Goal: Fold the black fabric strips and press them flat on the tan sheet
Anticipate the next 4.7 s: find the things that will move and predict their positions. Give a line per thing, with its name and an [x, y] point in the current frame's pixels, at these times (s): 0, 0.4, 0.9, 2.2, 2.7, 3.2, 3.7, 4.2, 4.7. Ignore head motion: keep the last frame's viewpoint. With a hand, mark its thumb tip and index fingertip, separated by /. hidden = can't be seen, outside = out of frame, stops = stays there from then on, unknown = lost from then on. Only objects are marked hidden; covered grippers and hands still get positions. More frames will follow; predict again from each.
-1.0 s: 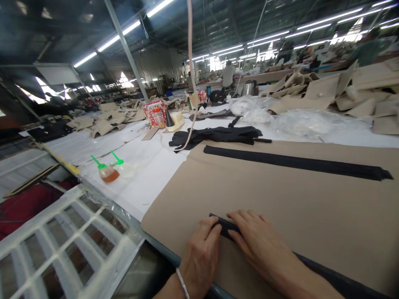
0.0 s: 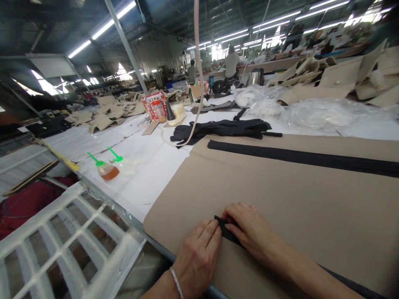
black fabric strip: [330, 273] [325, 271] [313, 265] [305, 260] [326, 271] [327, 270] [348, 276] [366, 283] [395, 297]
left hand: [223, 243]/[231, 229] [223, 242]/[229, 228] [223, 241]/[230, 228] [215, 237]/[225, 227] [222, 231]/[239, 224] [221, 235]/[241, 222] [221, 234]/[243, 223] [220, 234]/[245, 227] [222, 234]/[255, 232]
right hand: [238, 224]/[233, 225] [240, 225]/[230, 224] [242, 229]/[230, 230] [246, 235]/[224, 223] [252, 233]/[238, 229] [247, 232]/[242, 235] [252, 237]/[250, 240] [261, 243]/[257, 245] [288, 255]/[277, 253]

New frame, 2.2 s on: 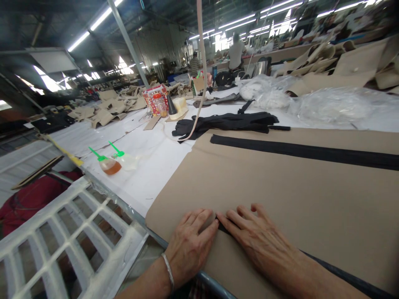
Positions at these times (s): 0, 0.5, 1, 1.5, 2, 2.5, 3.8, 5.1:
black fabric strip: [315, 261] [337, 273] [338, 273] [362, 280] [383, 288] outside outside outside
left hand: [218, 234]/[228, 224] [225, 228]/[243, 221] [224, 232]/[245, 220] [224, 231]/[247, 220] [223, 231]/[249, 225] [225, 231]/[260, 230] [303, 289]/[332, 282] [275, 271]/[296, 263]
right hand: [250, 232]/[227, 219] [256, 230]/[242, 227] [251, 230]/[246, 232] [257, 235]/[255, 238] [266, 241]/[262, 242] [295, 254]/[283, 252] [356, 275]/[362, 292] unknown

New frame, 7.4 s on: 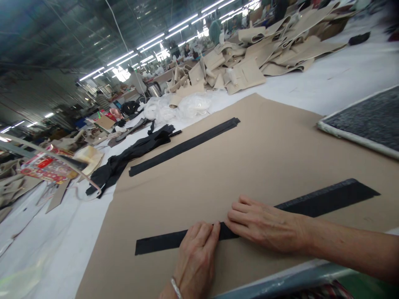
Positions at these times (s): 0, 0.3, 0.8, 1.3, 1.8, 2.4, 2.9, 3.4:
black fabric strip: [259, 220] [255, 222] [251, 225] [257, 224] [256, 225] [264, 227] [271, 228] [278, 227]
left hand: [217, 243]/[231, 225] [217, 244]/[232, 223] [238, 237]/[253, 220] [247, 239]/[264, 218] [245, 235]/[274, 218] [294, 237]/[312, 215] [299, 231]/[328, 211] [299, 231]/[331, 213]
right hand: [244, 229]/[245, 232] [255, 229]/[255, 232] [271, 224]/[268, 227] [288, 224]/[279, 224] [321, 222]/[306, 222] [344, 220]/[344, 224] [385, 215]/[371, 218] outside/[397, 213]

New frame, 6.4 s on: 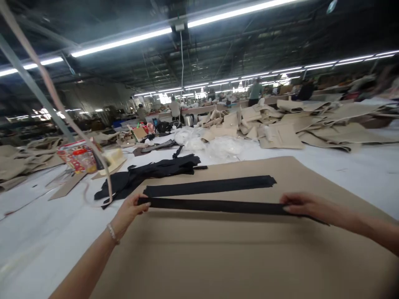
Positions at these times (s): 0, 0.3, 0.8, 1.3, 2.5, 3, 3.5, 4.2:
black fabric strip: [215, 206] [202, 186] [216, 191] stops
left hand: [159, 204]/[157, 201] [161, 190]/[163, 187] unknown
right hand: [291, 208]/[293, 213] [256, 182]/[257, 179] [309, 230]/[299, 220] unknown

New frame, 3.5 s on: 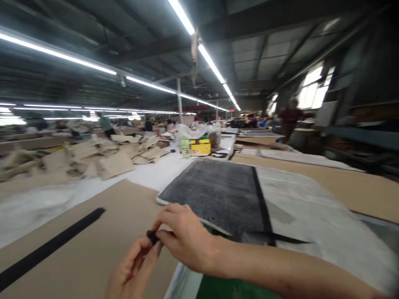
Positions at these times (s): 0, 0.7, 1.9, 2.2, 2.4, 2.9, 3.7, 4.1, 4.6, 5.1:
black fabric strip: [246, 238] outside outside outside outside outside outside outside outside outside
right hand: [173, 233]/[167, 234] outside unknown

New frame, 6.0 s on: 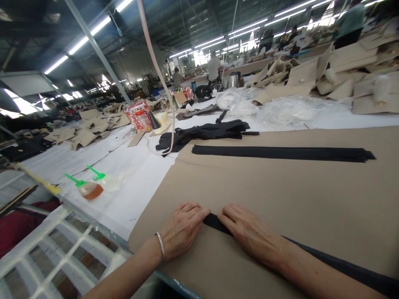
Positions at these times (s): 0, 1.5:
black fabric strip: [305, 250] [381, 279]
left hand: [208, 222]/[220, 214] [244, 242]/[262, 233]
right hand: [234, 224]/[230, 226] [283, 247]/[275, 247]

